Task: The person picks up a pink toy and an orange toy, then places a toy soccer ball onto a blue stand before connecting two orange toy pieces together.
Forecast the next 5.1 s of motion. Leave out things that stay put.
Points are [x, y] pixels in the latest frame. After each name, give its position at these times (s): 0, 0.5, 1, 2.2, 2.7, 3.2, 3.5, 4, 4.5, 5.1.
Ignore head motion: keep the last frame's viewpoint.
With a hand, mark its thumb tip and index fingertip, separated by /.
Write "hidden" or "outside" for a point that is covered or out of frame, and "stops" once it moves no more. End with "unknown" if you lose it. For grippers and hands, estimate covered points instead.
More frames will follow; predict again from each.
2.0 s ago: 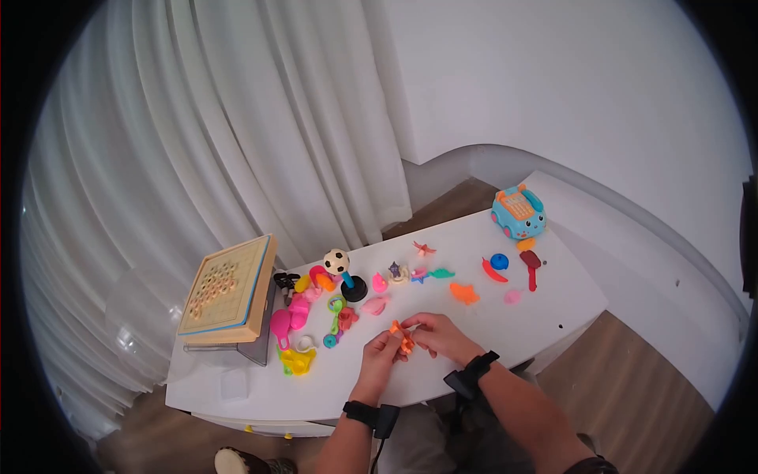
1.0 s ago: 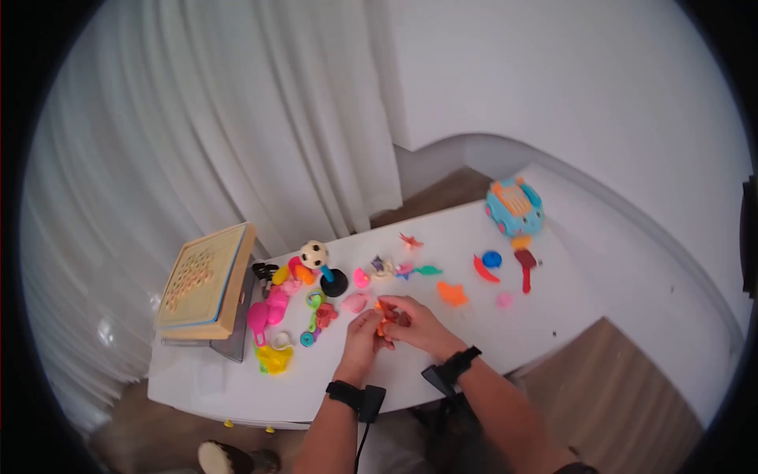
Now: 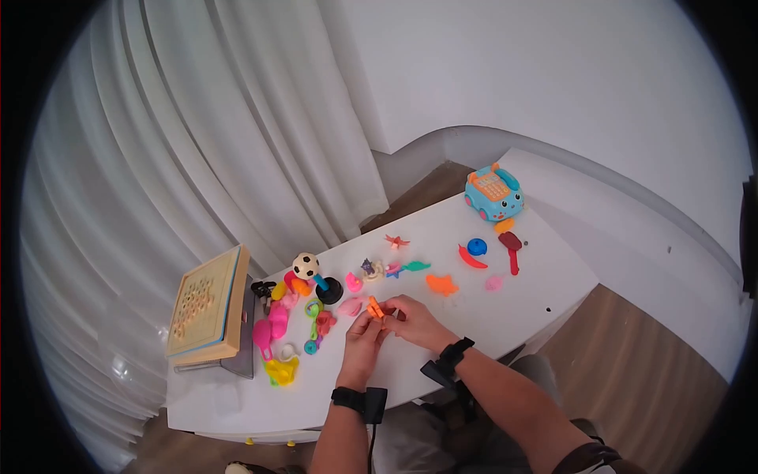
orange jointed toy figure: [375, 309] [372, 307] [376, 320] [387, 320] [386, 323] [384, 325] [383, 322] [385, 315] [388, 323] [383, 322]
left hand: [374, 317]/[381, 306] [372, 314]/[383, 305] [361, 316]/[376, 310] [383, 325]/[386, 320] [376, 321]/[383, 318] stops
right hand: [384, 321]/[381, 306] [378, 326]/[379, 311] [382, 334]/[380, 318] [398, 323]/[398, 308] [392, 327]/[393, 313] [397, 321]/[394, 311] [398, 318]/[394, 310] [406, 311]/[400, 306] [400, 317]/[398, 308] [392, 330]/[391, 310]

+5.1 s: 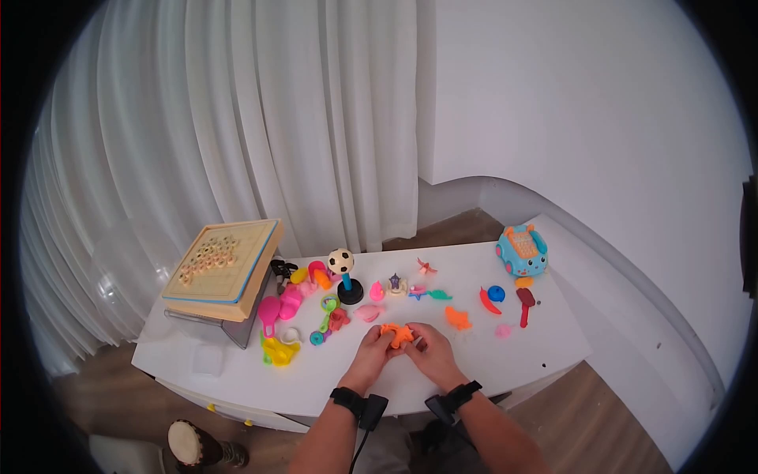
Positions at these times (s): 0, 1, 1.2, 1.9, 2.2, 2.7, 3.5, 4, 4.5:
right hand: [404, 345]/[408, 327] [407, 343]/[411, 321] [404, 348]/[405, 326] [403, 348]/[406, 328] [403, 349]/[406, 330] [423, 330]/[422, 324] [408, 339]/[411, 328] [400, 351]/[405, 331] [402, 348]/[408, 334]

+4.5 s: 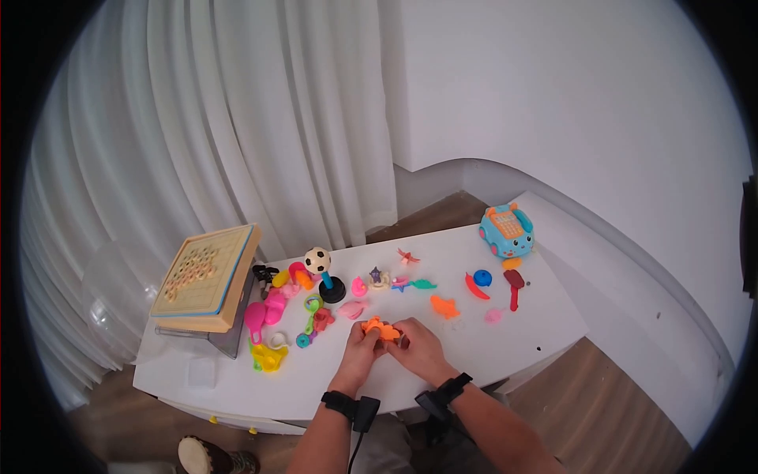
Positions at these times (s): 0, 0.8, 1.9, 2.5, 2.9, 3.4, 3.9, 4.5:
right hand: [388, 344]/[393, 329] [400, 327]/[404, 322] [385, 345]/[394, 337] [387, 345]/[392, 329] [388, 348]/[388, 329] [390, 346]/[390, 328] stops

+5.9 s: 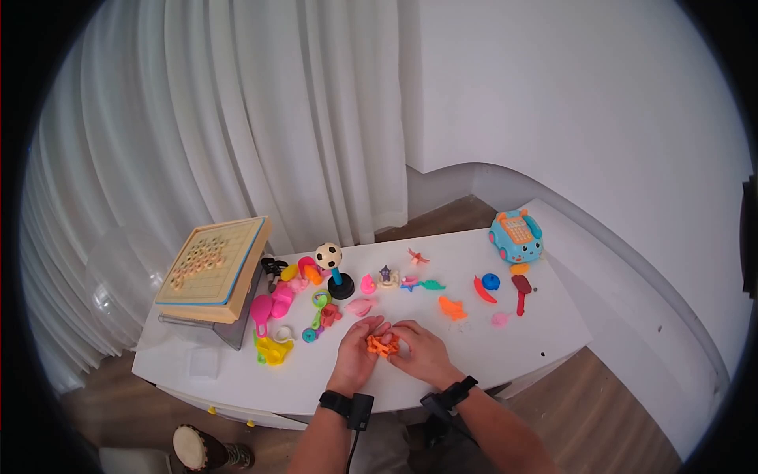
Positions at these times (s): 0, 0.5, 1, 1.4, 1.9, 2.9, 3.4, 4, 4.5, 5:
orange jointed toy figure: [381, 345] [385, 347] [390, 341] [398, 331] [397, 331] [395, 321] [392, 326] [391, 328] [399, 321] [399, 330]
left hand: [363, 324]/[374, 319] [371, 326]/[378, 319] [366, 326]/[374, 319] [380, 326]/[383, 322] [391, 328]/[389, 323] [389, 331]/[386, 324] [390, 330]/[381, 315] [395, 332]/[396, 329] [379, 324]/[385, 324] [389, 332]/[391, 325]
right hand: [391, 356]/[392, 333] [391, 357]/[389, 342] [393, 351]/[396, 339] [400, 342]/[402, 328] [399, 337]/[397, 320] [418, 312]/[415, 315] [408, 324]/[404, 325] [403, 327]/[404, 322] [418, 317]/[414, 321] [412, 328]/[406, 326]

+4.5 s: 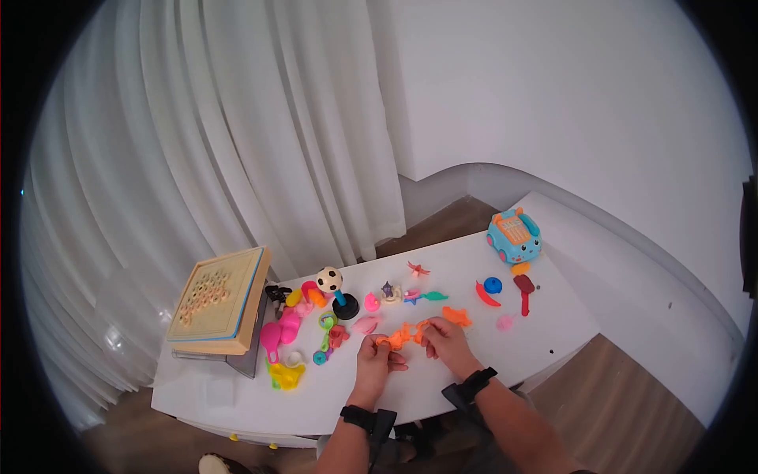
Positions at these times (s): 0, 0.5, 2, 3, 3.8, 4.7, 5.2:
left hand: [386, 340]/[392, 339] [397, 347]/[398, 339] stops
right hand: [423, 329]/[420, 333] [418, 340]/[413, 340] [404, 355]/[407, 332] [416, 337]/[417, 333] stops

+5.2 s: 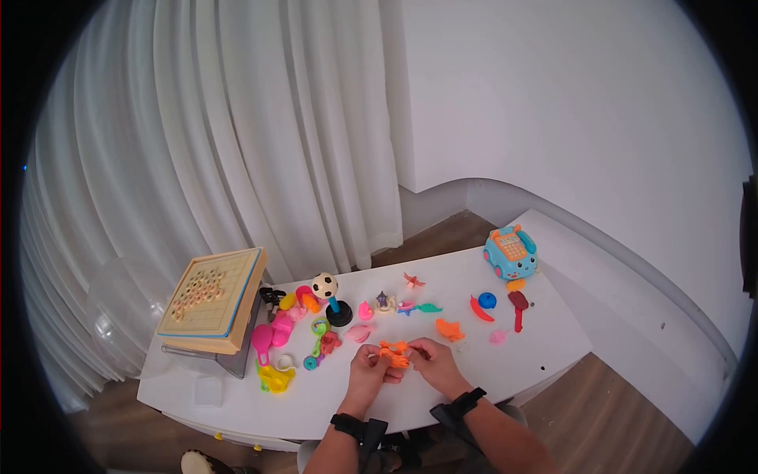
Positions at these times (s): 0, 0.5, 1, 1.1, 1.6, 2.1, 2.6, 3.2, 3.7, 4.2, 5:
left hand: [388, 354]/[382, 351] [391, 350]/[391, 353] [393, 350]/[394, 352] [392, 353]/[394, 354] [396, 358]/[396, 354] [376, 357]/[382, 352] [387, 355]/[386, 348] [398, 358]/[395, 355] [403, 360]/[399, 365] [391, 363]/[404, 355] [391, 374]/[408, 354]
right hand: [406, 352]/[407, 348] [404, 355]/[406, 350] [402, 362]/[404, 354] [404, 359]/[405, 353] [408, 353]/[410, 350] [411, 345]/[410, 346] [410, 351]/[408, 344] [405, 358]/[404, 347] [404, 356]/[406, 345] [409, 349]/[405, 354] [420, 363]/[400, 349]

